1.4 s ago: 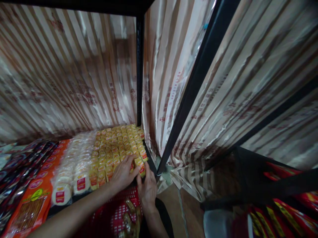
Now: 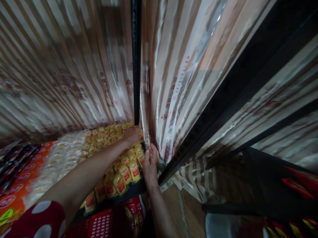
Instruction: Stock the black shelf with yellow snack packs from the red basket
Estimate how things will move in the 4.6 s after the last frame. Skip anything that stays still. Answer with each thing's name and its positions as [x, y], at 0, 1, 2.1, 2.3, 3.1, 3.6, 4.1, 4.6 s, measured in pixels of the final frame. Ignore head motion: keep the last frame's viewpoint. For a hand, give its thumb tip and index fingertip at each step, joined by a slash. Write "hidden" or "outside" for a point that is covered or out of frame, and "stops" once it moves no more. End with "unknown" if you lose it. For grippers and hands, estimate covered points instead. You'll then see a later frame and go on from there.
yellow snack pack: [120, 184] [120, 184] [120, 184] [120, 184] [120, 184] [120, 184] [116, 183] [112, 187]
left hand: [142, 135]/[140, 133] [141, 135]/[139, 135] [130, 166]/[135, 165] [121, 213]/[129, 207] outside/[109, 233] [104, 214]/[108, 201] [113, 192]/[110, 187] [109, 193]/[106, 191]
right hand: [150, 150]/[150, 144] [147, 134]/[141, 139] [147, 151]/[146, 145] [132, 182]/[131, 172] [118, 195]/[121, 186] [120, 199]/[120, 191] [120, 200]/[119, 194] [136, 192]/[135, 183]

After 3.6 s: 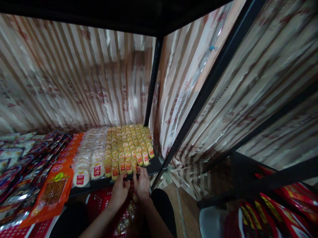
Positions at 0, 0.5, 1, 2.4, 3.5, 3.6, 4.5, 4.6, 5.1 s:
yellow snack pack: [134, 165] [133, 164] [133, 164] [151, 137] hidden hidden hidden hidden hidden
left hand: [127, 180]/[128, 174] [133, 167]/[130, 165] [133, 164]/[130, 164] [152, 137]/[152, 133] [150, 137]/[150, 136] [149, 135]/[150, 137] [149, 134]/[150, 135] [150, 136]/[151, 137] [150, 145]/[152, 146]
right hand: [137, 173]/[136, 169] [137, 173]/[136, 170] [149, 168]/[148, 163] [157, 145]/[156, 142] [155, 141]/[148, 145] [155, 141]/[149, 143] [159, 141]/[153, 140] [158, 142]/[154, 140] [151, 156]/[154, 150]

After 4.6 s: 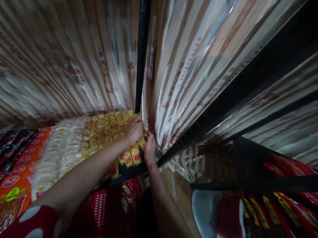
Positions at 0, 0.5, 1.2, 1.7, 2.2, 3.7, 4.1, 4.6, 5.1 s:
yellow snack pack: [114, 170] [114, 170] [114, 170] [114, 170] [114, 170] [113, 168] [122, 155] [142, 122] [145, 126]
left hand: [141, 127]/[143, 127] [141, 139]/[145, 140] [138, 137]/[145, 137] [137, 137]/[144, 137] unknown
right hand: [152, 136]/[147, 131] [144, 152]/[147, 143] [146, 150]/[151, 142] [143, 150]/[146, 142] [141, 151]/[146, 143] [117, 179]/[117, 171] [126, 166]/[124, 156] [156, 139]/[156, 132] [156, 139]/[154, 133]

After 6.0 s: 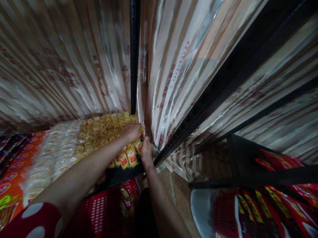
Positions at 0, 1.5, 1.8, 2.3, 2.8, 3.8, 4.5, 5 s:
yellow snack pack: [142, 131] [141, 136] [138, 146] [138, 146] [138, 146] hidden hidden hidden
yellow snack pack: hidden hidden hidden [104, 162] [96, 171] [122, 153] [142, 134] [143, 137]
left hand: [140, 133]/[141, 130] [139, 129]/[140, 129] [122, 143]/[125, 141] [103, 180]/[106, 169] [90, 196]/[94, 184] [122, 150]/[119, 144] [142, 135]/[143, 131] [142, 137]/[143, 134]

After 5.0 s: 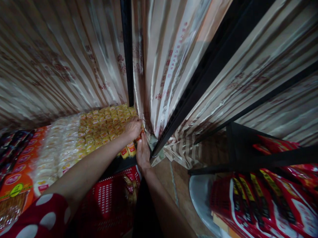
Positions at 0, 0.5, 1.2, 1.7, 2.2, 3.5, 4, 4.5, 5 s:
yellow snack pack: [132, 149] [132, 149] [132, 149] [132, 149] [132, 146] [142, 132] [144, 135] [144, 134] [143, 132]
left hand: [141, 128]/[142, 125] [141, 127]/[143, 126] [136, 128]/[138, 128] [127, 160]/[131, 158] [129, 150]/[127, 141] [141, 132]/[141, 128] [141, 133]/[141, 130] [141, 132]/[142, 130] [132, 160]/[138, 156]
right hand: [141, 141]/[142, 133] [141, 137]/[141, 130] [140, 144]/[141, 136] [132, 156]/[135, 146] [132, 156]/[136, 146] [138, 150]/[139, 141] [140, 146]/[142, 137] stops

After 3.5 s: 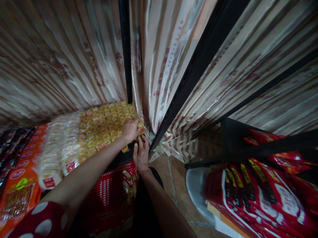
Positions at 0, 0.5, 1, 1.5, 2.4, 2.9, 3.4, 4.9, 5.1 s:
left hand: [139, 128]/[140, 124] [140, 128]/[140, 125] [139, 127]/[141, 126] [131, 153]/[137, 149] [93, 175]/[92, 166] [94, 173]/[92, 164] [95, 173]/[94, 164] [93, 175]/[91, 162] [94, 177]/[91, 164]
right hand: [137, 144]/[138, 136] [139, 140]/[140, 133] [138, 140]/[140, 133] [140, 140]/[141, 133] [122, 153]/[126, 144] [122, 150]/[127, 143] [122, 149]/[127, 143] [98, 163]/[99, 157] [101, 164]/[102, 157]

